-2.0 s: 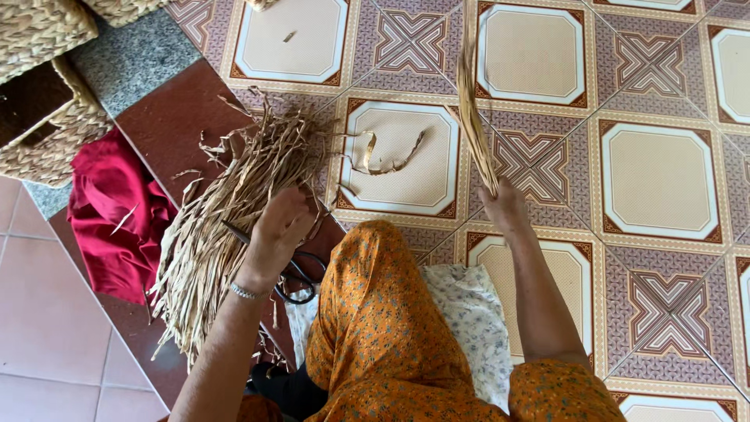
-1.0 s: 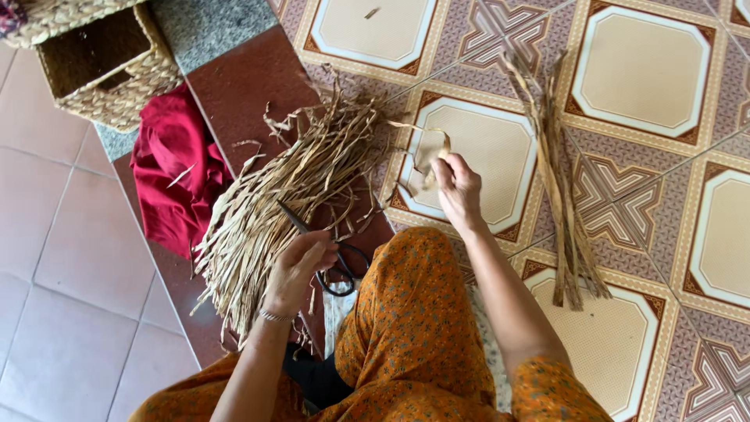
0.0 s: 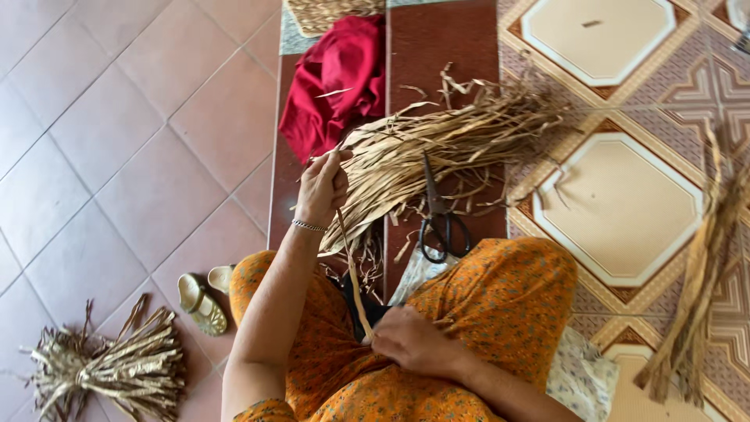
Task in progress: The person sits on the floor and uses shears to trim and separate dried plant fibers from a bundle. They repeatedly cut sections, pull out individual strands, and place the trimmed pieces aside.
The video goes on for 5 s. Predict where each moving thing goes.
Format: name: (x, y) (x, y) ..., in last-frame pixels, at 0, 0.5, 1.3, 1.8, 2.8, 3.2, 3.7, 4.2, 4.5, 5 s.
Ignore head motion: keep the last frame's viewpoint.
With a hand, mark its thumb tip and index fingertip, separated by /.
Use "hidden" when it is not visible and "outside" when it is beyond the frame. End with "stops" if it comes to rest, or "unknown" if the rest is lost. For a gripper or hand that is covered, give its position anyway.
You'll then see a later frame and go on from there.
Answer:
black-handled shears: (438, 213) (438, 208) (437, 243) (458, 247) (447, 195) stops
single dried fiber strand: (350, 258) (354, 172) (388, 194) (402, 199) (330, 140) (250, 117) (425, 243) (428, 227) (433, 227) (469, 245)
left hand: (334, 153)/(349, 155) (352, 182)/(360, 177) (384, 202)/(394, 194) (395, 203)/(402, 197) (265, 96)/(285, 103) (209, 97)/(215, 94) (424, 245)/(428, 228) (391, 229)/(396, 229) (396, 228)/(400, 222) (390, 233)/(394, 225)
right hand: (377, 337)/(377, 341) (441, 242)/(451, 221) (458, 266)/(436, 230) (453, 252)/(442, 256) (390, 244)/(381, 248) (437, 256)/(423, 254) (452, 251)/(437, 246) (603, 202)/(585, 208) (517, 216)/(541, 191) (530, 266)/(530, 265)

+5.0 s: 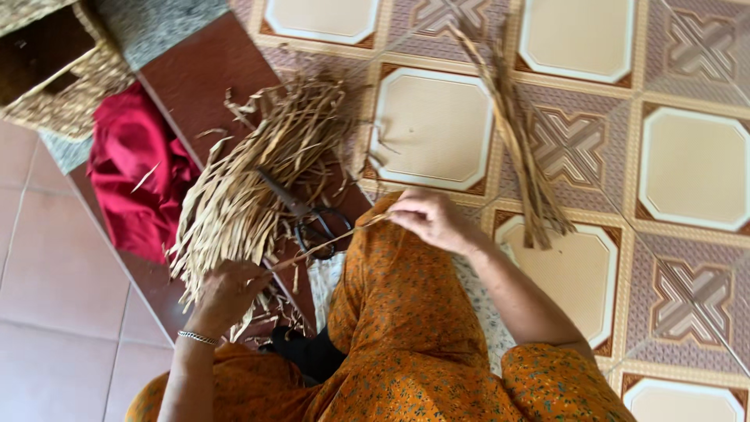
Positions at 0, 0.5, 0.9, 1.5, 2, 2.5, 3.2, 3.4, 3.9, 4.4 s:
black-handled shears: (302, 212) (302, 212) (302, 212) (302, 212) (302, 210) (301, 216) (354, 160) (354, 157) (335, 168) hidden
single dried fiber strand: (328, 243) (480, 171) (487, 166) hidden hidden hidden hidden hidden hidden hidden
thick bunch of dried fibers: hidden hidden hidden hidden hidden hidden (238, 226) (239, 211) (249, 219) (304, 256)
left hand: (272, 277)/(270, 267) (403, 113)/(422, 64) (313, 210)/(309, 197) (229, 267)/(226, 260) (277, 270)/(244, 254) (258, 265)/(244, 253) (231, 245)/(222, 236) (220, 236)/(217, 235) (243, 233)/(240, 237) (299, 279)/(291, 275)
right hand: (391, 219)/(391, 218) (518, 200)/(523, 194) (512, 193)/(517, 190) (427, 202)/(428, 199) (323, 237)/(321, 205) (321, 232)/(321, 208) (345, 171)/(369, 157) (350, 176)/(366, 160) (318, 205)/(332, 187) (315, 175)/(312, 175)

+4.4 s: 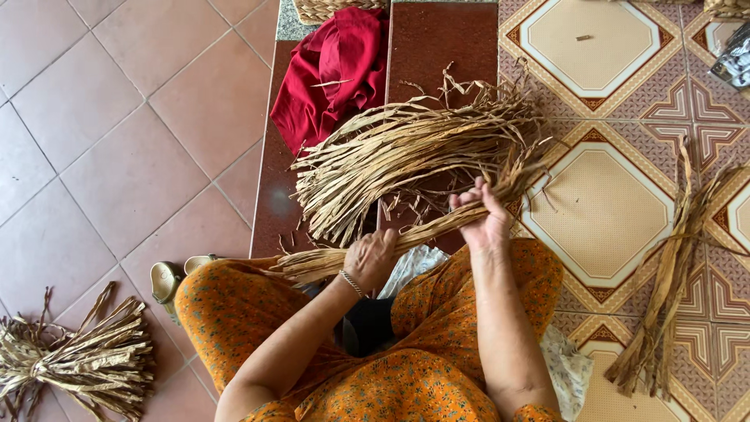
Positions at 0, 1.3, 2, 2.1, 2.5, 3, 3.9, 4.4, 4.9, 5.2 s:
thick bunch of dried fibers: (416, 234) (250, 96) (380, 187) (369, 190) (366, 204) (361, 202) (367, 204) (368, 202) stops
left hand: (392, 247)/(387, 238) (285, 123)/(280, 119) (394, 181)/(409, 193) (369, 174)/(378, 181) (380, 197)/(379, 185) (385, 205)/(379, 190) (398, 212)/(402, 212) (404, 217)/(401, 210) (411, 221)/(423, 216) (405, 216)/(412, 207)
right hand: (486, 185)/(481, 183) (419, 217)/(422, 175) (422, 232)/(407, 223) (448, 233)/(429, 224) (470, 266)/(453, 256) (447, 277)/(448, 253) (436, 250)/(440, 234) (475, 252)/(454, 213) (452, 228)/(451, 223) (446, 234)/(448, 241)

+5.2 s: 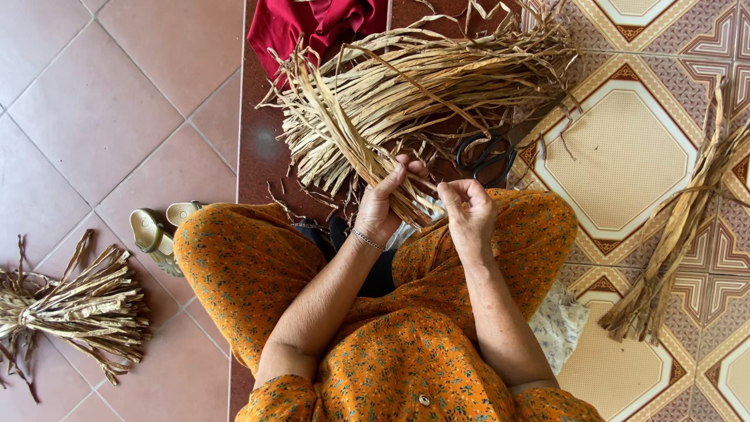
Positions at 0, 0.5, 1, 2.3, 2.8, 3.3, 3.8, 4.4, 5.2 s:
thick bunch of dried fibers: (361, 150) (354, 147) (346, 146) (369, 149) (396, 160) (358, 187) (347, 211) (337, 206) (307, 188)
left hand: (399, 168)/(407, 158) (396, 164)/(398, 166) (386, 161)/(390, 159) (402, 178)/(412, 168) (385, 247)/(385, 272) (242, 327)/(232, 317) (239, 337)/(182, 264) (389, 176)/(384, 167) (361, 134)/(366, 136)
right hand: (444, 187)/(445, 195) (410, 223)/(421, 219) (406, 213)/(416, 216) (433, 203)/(431, 208) (389, 169)/(367, 153) (430, 61)/(418, 70) (438, 98)/(415, 139) (399, 119)/(360, 96) (491, 141)/(508, 137)

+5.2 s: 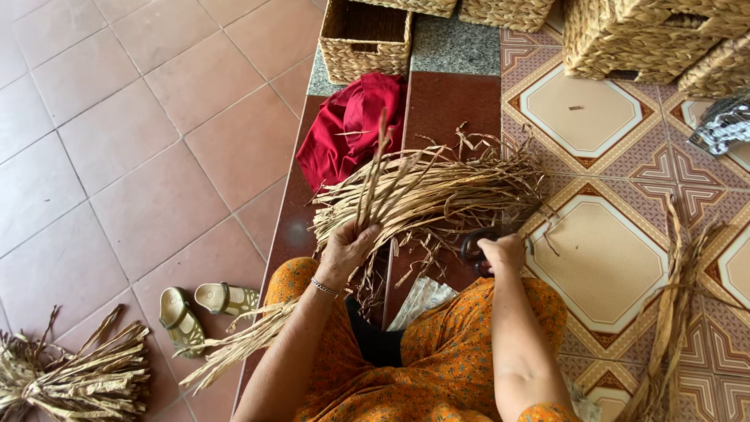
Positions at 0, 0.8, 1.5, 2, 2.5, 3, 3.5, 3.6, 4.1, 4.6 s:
black-handled shears: (497, 238) (441, 294) (455, 260) (453, 264) (451, 278) (438, 277) (430, 280) (430, 274) (429, 237) (424, 226)
thick bunch of dried fibers: (328, 267) (318, 260) (323, 267) (324, 280) (327, 288) (330, 293) (325, 295) (324, 292) (314, 244) (276, 162)
left hand: (376, 228)/(380, 230) (353, 221)/(356, 218) (362, 240)/(364, 241) (364, 240)/(367, 248) (374, 247)/(378, 259) (381, 256)/(387, 269) (382, 261)/(389, 273) (378, 257)/(386, 268) (349, 234)/(337, 239) (296, 153)/(287, 147)
right hand: (484, 247)/(499, 245) (471, 309)/(419, 286) (457, 275)/(442, 249) (458, 278)/(441, 264) (458, 289)/(437, 266) (441, 287)/(430, 277) (432, 293)/(427, 266) (434, 289)/(421, 270) (424, 258)/(445, 234) (397, 257)/(413, 225)

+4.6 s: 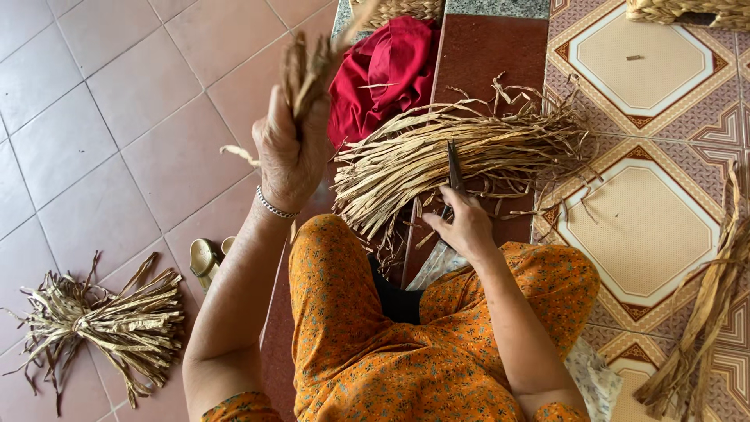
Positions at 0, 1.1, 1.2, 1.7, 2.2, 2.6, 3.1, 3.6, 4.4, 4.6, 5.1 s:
black-handled shears: (455, 188) (444, 192) (444, 192) (444, 192) (444, 192) (444, 192) (444, 192) (439, 200) (479, 211) (544, 203) (590, 224)
thick bunch of dried fibers: (299, 105) (409, 140) (489, 117) (721, 294) (700, 318) (688, 310) (705, 299) stops
left hand: (320, 94)/(311, 87) (372, 72)/(373, 59) (447, 79)/(445, 53) (488, 174)/(495, 157) (423, 174)/(427, 168) (413, 181)/(418, 177) (363, 169)/(363, 164) (387, 188)/(377, 155) (390, 191)/(385, 150) (392, 188)/(390, 150) (393, 175)/(390, 167)
right hand: (423, 219)/(442, 186) (489, 285)/(488, 273) (533, 293)/(535, 291) (666, 336)/(650, 337) (653, 362)/(685, 369) (652, 358)/(686, 369) (693, 347)/(727, 344) (436, 230)/(444, 216) (487, 231)/(500, 227) (541, 221)/(559, 219) (583, 245)/(604, 244)

